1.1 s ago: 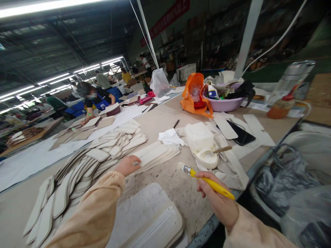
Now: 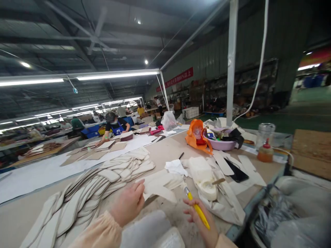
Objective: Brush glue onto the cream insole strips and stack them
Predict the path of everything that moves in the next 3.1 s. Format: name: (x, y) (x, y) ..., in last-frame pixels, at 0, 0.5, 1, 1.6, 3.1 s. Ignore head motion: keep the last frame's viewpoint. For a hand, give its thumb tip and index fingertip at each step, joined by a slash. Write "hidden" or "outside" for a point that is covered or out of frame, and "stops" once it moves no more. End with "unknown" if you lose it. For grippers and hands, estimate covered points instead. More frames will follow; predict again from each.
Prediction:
yellow-handled glue brush: (195, 205) (198, 229) outside (174, 227) (188, 236)
thin cream insole strip: (158, 191) (160, 238) outside outside outside

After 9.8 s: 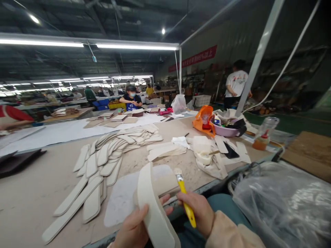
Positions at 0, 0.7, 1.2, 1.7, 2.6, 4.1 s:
yellow-handled glue brush: (185, 196) (221, 153) (217, 158) stops
beige rounded insole board: (154, 210) (157, 195) (159, 187) (178, 194) (187, 212) (186, 211)
thin cream insole strip: (153, 210) (156, 194) (158, 186) (178, 193) (187, 212) (186, 210)
right hand: (182, 205)/(177, 201) (218, 150)/(218, 154) (212, 158)/(216, 153) (187, 173)/(182, 172) (184, 173)/(184, 173) (185, 175)/(186, 169)

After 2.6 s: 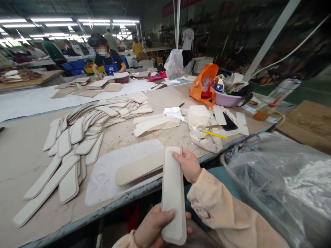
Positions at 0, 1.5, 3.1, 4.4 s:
beige rounded insole board: (173, 195) (172, 193) (145, 196) hidden
thin cream insole strip: (173, 194) (173, 192) (145, 195) hidden
left hand: (174, 209)/(183, 209) (173, 222)/(181, 217) (140, 216)/(148, 191) (105, 146)/(100, 145)
right hand: (173, 152)/(173, 150) (174, 154)/(175, 146) (175, 151)/(171, 142) (177, 148)/(174, 147)

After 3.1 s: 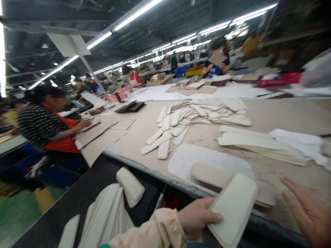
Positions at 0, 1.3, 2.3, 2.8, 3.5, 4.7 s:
bunch of thin cream strips: (259, 143) (259, 143) (259, 143) (259, 143) (259, 143) (247, 141)
left hand: (227, 223)/(233, 207) (190, 137)/(185, 135) unknown
right hand: (282, 195)/(277, 178) (294, 195)/(284, 189) outside outside outside unknown

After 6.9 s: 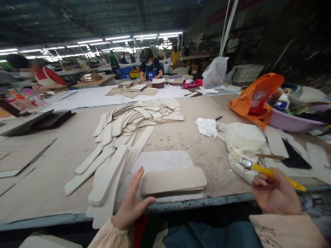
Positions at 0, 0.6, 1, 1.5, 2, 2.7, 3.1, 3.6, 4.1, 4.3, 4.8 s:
yellow-handled glue brush: (269, 173) (177, 176) (162, 177) (177, 176) (211, 174) (178, 174) (215, 173) (198, 178) (168, 183) (187, 181) (220, 180)
right hand: (271, 169)/(273, 175) (179, 174)/(177, 173) (161, 174)/(162, 175) (175, 173)/(177, 174) (208, 171)/(209, 172) (178, 169)/(178, 173) (212, 168)/(212, 172) (196, 174)/(196, 175) (169, 178)/(169, 181) (186, 176)/(186, 179) (219, 176)/(218, 178)

